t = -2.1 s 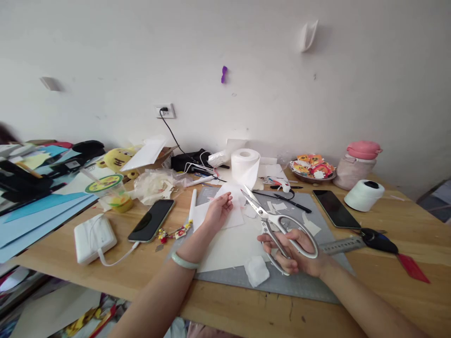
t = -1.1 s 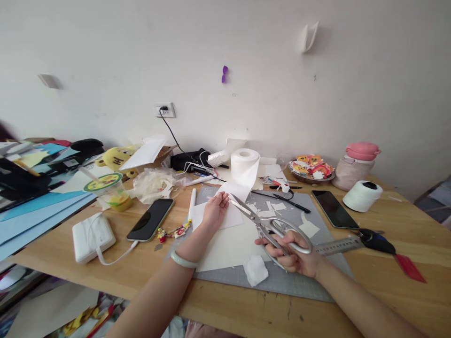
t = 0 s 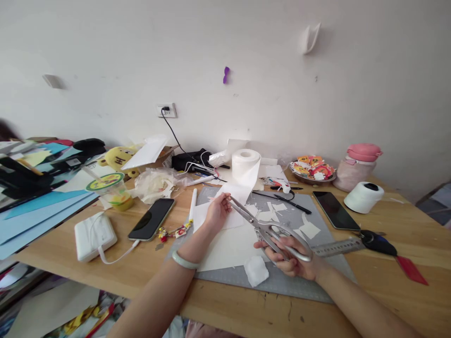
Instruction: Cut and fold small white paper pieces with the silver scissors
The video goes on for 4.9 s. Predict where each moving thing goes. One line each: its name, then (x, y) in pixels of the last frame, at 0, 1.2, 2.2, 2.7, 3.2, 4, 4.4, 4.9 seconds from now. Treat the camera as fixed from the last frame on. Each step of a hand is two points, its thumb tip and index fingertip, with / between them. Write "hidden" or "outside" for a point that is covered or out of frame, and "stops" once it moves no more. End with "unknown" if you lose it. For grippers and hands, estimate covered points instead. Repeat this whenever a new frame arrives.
white toilet paper strip trailing from roll: (232, 197) (232, 197) (231, 196) (230, 196) (229, 197) (231, 204) (225, 207) (225, 207)
left hand: (226, 194)/(228, 196) (237, 197)/(241, 199) (238, 199)/(240, 200) (238, 199)/(239, 200) (240, 198)/(240, 204) (226, 189)/(226, 199) (255, 209)/(248, 224) (271, 240)/(265, 243)
right hand: (280, 239)/(258, 248) (285, 236)/(260, 247) (279, 259)/(258, 247) (276, 259)/(257, 246) (276, 240)/(258, 245) (271, 245)/(272, 242) (274, 241)/(276, 234) (268, 243)/(264, 240)

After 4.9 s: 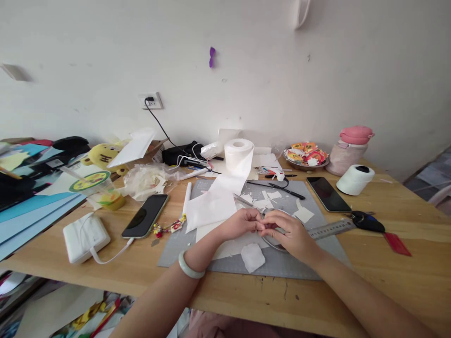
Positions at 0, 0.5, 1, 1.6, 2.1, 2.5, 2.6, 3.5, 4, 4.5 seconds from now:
small folded white paper pad: (253, 257) (253, 257) (252, 259) (254, 223) (259, 226) (258, 226) (258, 226) (257, 223) (257, 218) (260, 231)
left hand: (266, 227)/(261, 230) (262, 218)/(259, 233) (265, 267)/(250, 247) (263, 228)/(255, 224) (264, 233)/(263, 221) (265, 234)/(264, 221) (266, 234)/(264, 221) (265, 229)/(263, 219) (263, 225)/(263, 214) (263, 229)/(254, 233)
right hand: (263, 230)/(259, 228) (264, 225)/(262, 228) (269, 217)/(267, 217) (269, 217)/(266, 218) (263, 224)/(263, 224) (262, 226)/(258, 228) (264, 226)/(257, 226) (269, 228)/(257, 224) (268, 222)/(260, 223) (266, 222)/(263, 220)

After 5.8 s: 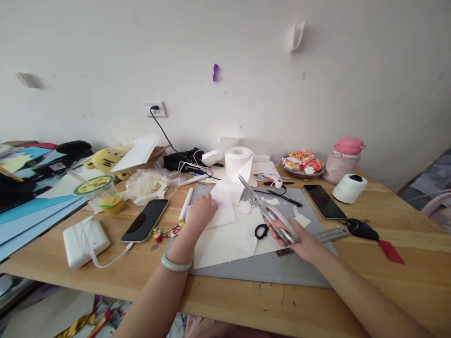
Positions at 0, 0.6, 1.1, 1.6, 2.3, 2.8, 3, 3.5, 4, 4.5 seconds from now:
silver scissors: (269, 214) (271, 215) (268, 213) (260, 226) stops
white toilet paper strip trailing from roll: (223, 200) (225, 193) (227, 195) (226, 191) (224, 184) (229, 186) (229, 186) (229, 186) stops
left hand: (215, 205)/(212, 202) (216, 191)/(217, 192) (223, 197)/(218, 190) unknown
right hand: (271, 222)/(270, 226) (277, 219)/(263, 232) (275, 229)/(262, 226) (273, 243)/(256, 240) (269, 239)/(257, 238) (269, 237)/(256, 236) (268, 238)/(256, 237) (266, 241)/(254, 238) (264, 244)/(251, 235) (269, 232)/(257, 239)

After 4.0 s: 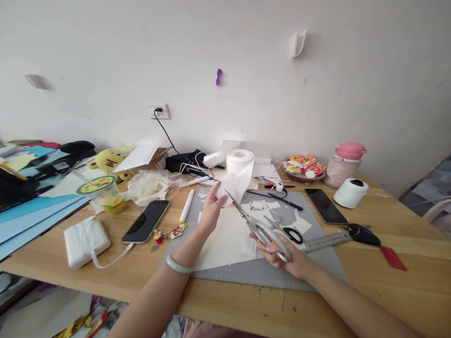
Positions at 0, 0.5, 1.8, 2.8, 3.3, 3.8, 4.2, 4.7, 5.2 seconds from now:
left hand: (227, 196)/(220, 181) (232, 200)/(222, 179) (230, 200)/(220, 179) (230, 199)/(221, 178) (233, 200)/(224, 179) (234, 202)/(225, 180) (236, 206)/(228, 181) stops
right hand: (265, 247)/(252, 238) (270, 235)/(258, 242) (263, 246)/(251, 239) (263, 246)/(252, 239) (272, 238)/(253, 238) (268, 241)/(252, 238) (264, 246)/(253, 239) (273, 240)/(254, 240) (262, 251)/(251, 238)

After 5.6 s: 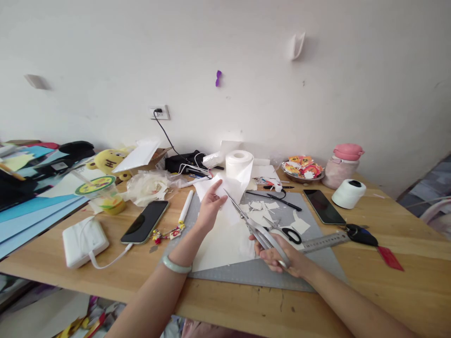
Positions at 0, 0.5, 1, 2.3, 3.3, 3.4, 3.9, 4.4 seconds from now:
white toilet paper strip trailing from roll: (225, 193) (226, 192) (225, 192) (229, 193) (232, 201) (232, 200) (232, 205) (233, 206)
left hand: (228, 196)/(222, 181) (232, 200)/(225, 181) (232, 200)/(223, 181) (233, 204)/(225, 182) (225, 210)/(232, 186) (226, 212)/(233, 188) (230, 214)/(239, 194) (232, 216)/(241, 197)
right hand: (259, 255)/(250, 239) (271, 240)/(252, 240) (268, 244)/(252, 240) (262, 250)/(253, 241) (280, 238)/(255, 244) (280, 239)/(255, 244) (266, 255)/(252, 245) (275, 240)/(255, 246)

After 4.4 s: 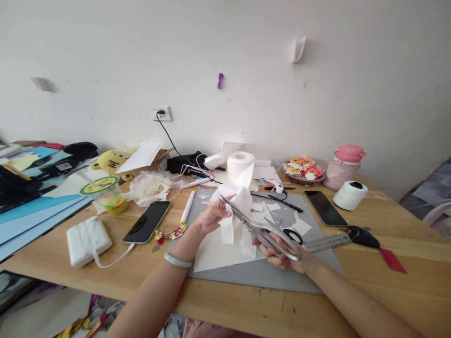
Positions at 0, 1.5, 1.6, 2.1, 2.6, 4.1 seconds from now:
white toilet paper strip trailing from roll: (234, 207) (223, 199) stops
left hand: (233, 216)/(242, 198) (210, 190)/(201, 178) (210, 190)/(201, 178) (222, 195)/(214, 188) (233, 200)/(223, 193) unknown
right hand: (277, 240)/(256, 247) (269, 231)/(267, 231) (270, 226)/(269, 230) (309, 200)/(324, 199) (310, 199)/(326, 195) unknown

